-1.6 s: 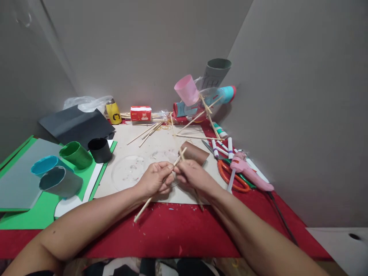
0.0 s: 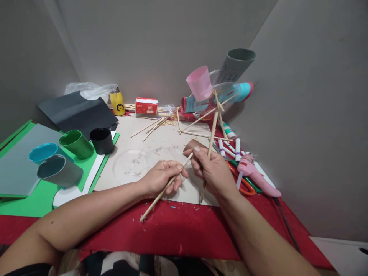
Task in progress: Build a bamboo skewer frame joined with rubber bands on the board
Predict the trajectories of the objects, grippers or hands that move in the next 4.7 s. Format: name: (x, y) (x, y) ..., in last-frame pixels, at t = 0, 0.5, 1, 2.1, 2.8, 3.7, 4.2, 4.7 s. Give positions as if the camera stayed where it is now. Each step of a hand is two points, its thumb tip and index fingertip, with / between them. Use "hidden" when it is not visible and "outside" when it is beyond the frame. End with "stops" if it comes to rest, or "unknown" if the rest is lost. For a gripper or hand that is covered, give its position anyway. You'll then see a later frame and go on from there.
bamboo stick: (209, 156) (201, 159) (195, 164) (195, 163) (192, 165) (188, 166) (192, 164) (186, 167)
bamboo stick: (168, 186) (170, 201) (173, 214) (178, 212) (177, 214) (175, 214) (177, 216) (174, 217)
left hand: (187, 166)/(187, 177) (191, 174)/(183, 180) (185, 176)/(175, 185) (182, 177)/(179, 184) (180, 176)/(173, 183) (178, 177)/(172, 184) (181, 176)/(175, 184) (178, 177)/(171, 185)
right hand: (193, 147)/(187, 155) (183, 155)/(190, 169) (180, 156)/(192, 172) (182, 156)/(188, 175) (179, 159)/(191, 175) (177, 160)/(185, 176) (179, 158)/(187, 176) (174, 162)/(182, 178)

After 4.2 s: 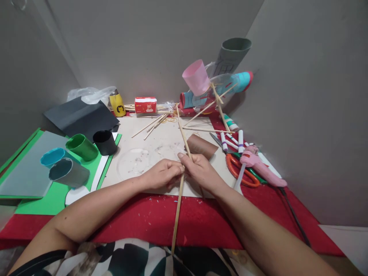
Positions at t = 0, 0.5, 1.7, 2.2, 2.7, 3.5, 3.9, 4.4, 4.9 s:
left hand: (181, 171)/(175, 179) (179, 173)/(172, 180) (188, 174)/(185, 175) (185, 174)/(179, 183) (183, 169)/(179, 178) (181, 172)/(180, 180) (183, 161)/(179, 174) (187, 171)/(178, 178) (182, 173)/(179, 179)
right hand: (177, 154)/(187, 171) (174, 158)/(183, 173) (182, 151)/(195, 165) (181, 152)/(195, 166) (182, 150)/(193, 166) (178, 154)/(185, 170) (180, 152)/(187, 170) (180, 152)/(191, 168) (178, 154)/(187, 169)

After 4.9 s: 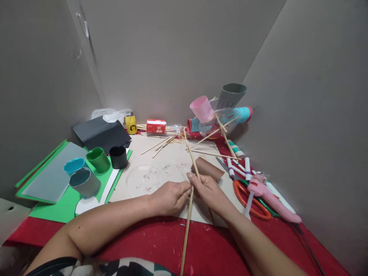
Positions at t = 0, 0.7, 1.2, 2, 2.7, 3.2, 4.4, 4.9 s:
bamboo stick: (201, 182) (200, 182) (201, 179) (198, 179) (197, 180) (197, 180) (208, 179) (199, 179)
bamboo stick: (187, 228) (184, 229) (183, 228) (184, 218) (184, 221) (184, 220) (193, 213) (188, 219)
left hand: (190, 193)/(187, 199) (184, 180)/(180, 188) (197, 187)/(188, 192) (198, 187)/(187, 190) (197, 186)/(186, 190) (195, 186)/(186, 189) (194, 195)/(186, 201) (191, 193)/(187, 199)
right hand: (187, 173)/(195, 189) (188, 173)/(195, 190) (189, 171)/(196, 188) (186, 171)/(186, 190) (184, 172)/(187, 189) (184, 172)/(187, 189) (194, 166)/(201, 180) (187, 171)/(196, 184)

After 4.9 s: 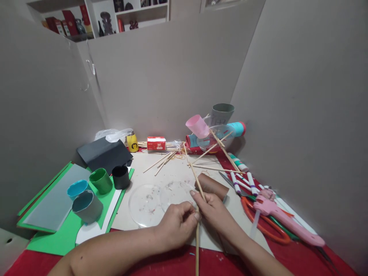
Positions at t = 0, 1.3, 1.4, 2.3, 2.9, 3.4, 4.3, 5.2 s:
bamboo stick: (204, 199) (202, 203) (202, 204) (206, 201) (205, 202) (204, 203) (239, 196) (235, 195)
bamboo stick: (197, 247) (196, 247) (196, 247) (197, 245) (197, 249) (197, 250) (235, 189) (242, 196)
left hand: (197, 216)/(193, 222) (191, 214)/(188, 222) (191, 214)/(188, 222) (195, 211)/(192, 217) (200, 213)/(193, 215) (196, 217)/(193, 220) (204, 230)/(200, 238) (185, 183)/(181, 185)
right hand: (190, 190)/(201, 205) (187, 194)/(198, 209) (187, 194)/(198, 209) (192, 190)/(203, 207) (191, 191)/(203, 206) (189, 193)/(200, 208) (231, 177)/(222, 191) (226, 186)/(218, 199)

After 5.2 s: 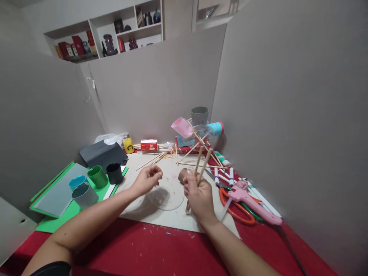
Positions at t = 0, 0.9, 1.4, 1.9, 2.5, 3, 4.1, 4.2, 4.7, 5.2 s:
bamboo stick: (195, 178) (187, 177) (186, 180) (185, 183) (187, 182) (189, 183) (196, 177) (202, 176) (202, 175) (199, 176)
bamboo stick: (200, 178) (184, 178) (183, 180) (182, 182) (185, 181) (187, 182) (195, 177) (201, 174) (200, 174) (197, 175)
bamboo stick: (148, 162) (152, 160) (150, 162) (150, 166) (180, 180) (182, 179) (199, 169) (208, 170) (197, 174) (194, 175)
left hand: (163, 173)/(162, 176) (153, 164)/(150, 161) (148, 164)/(147, 164) (147, 171)/(147, 174) (172, 200)/(172, 207) (174, 201)/(174, 206) (166, 192)/(168, 193) (165, 185)/(168, 187) (148, 165)/(148, 160) (152, 168)/(150, 166)
right hand: (187, 170)/(185, 183) (175, 175)/(179, 188) unknown

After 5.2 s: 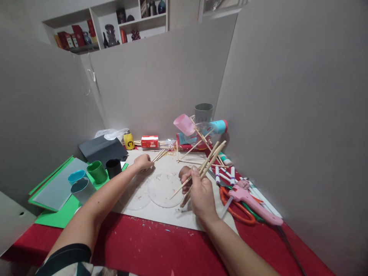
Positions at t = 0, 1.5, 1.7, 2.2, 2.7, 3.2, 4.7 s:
bamboo stick: (201, 175) (185, 184) (183, 188) (181, 190) (184, 186) (183, 182) (189, 183)
bamboo stick: (199, 173) (184, 182) (181, 186) (179, 189) (182, 185) (180, 181) (186, 181)
bamboo stick: (196, 173) (180, 179) (176, 183) (176, 178) (177, 181) (176, 187) (184, 172)
pair of bamboo sticks: (155, 159) (138, 189) (140, 190) (160, 197) (166, 201) (169, 202) (201, 207)
bamboo stick: hidden (144, 158) (144, 158) (144, 158) (144, 158) (144, 158) (145, 171)
left hand: (152, 165)/(150, 163) (151, 187)/(149, 188) (155, 188)/(155, 186) (173, 195)/(175, 202) (165, 176)/(164, 185) (164, 159)/(165, 154) (153, 139)/(152, 144)
right hand: (192, 166)/(184, 180) (174, 172)/(174, 181) (171, 177)/(169, 185) (169, 180)/(166, 187) (171, 175)/(171, 182) (171, 176)/(173, 187) (180, 170)/(180, 182)

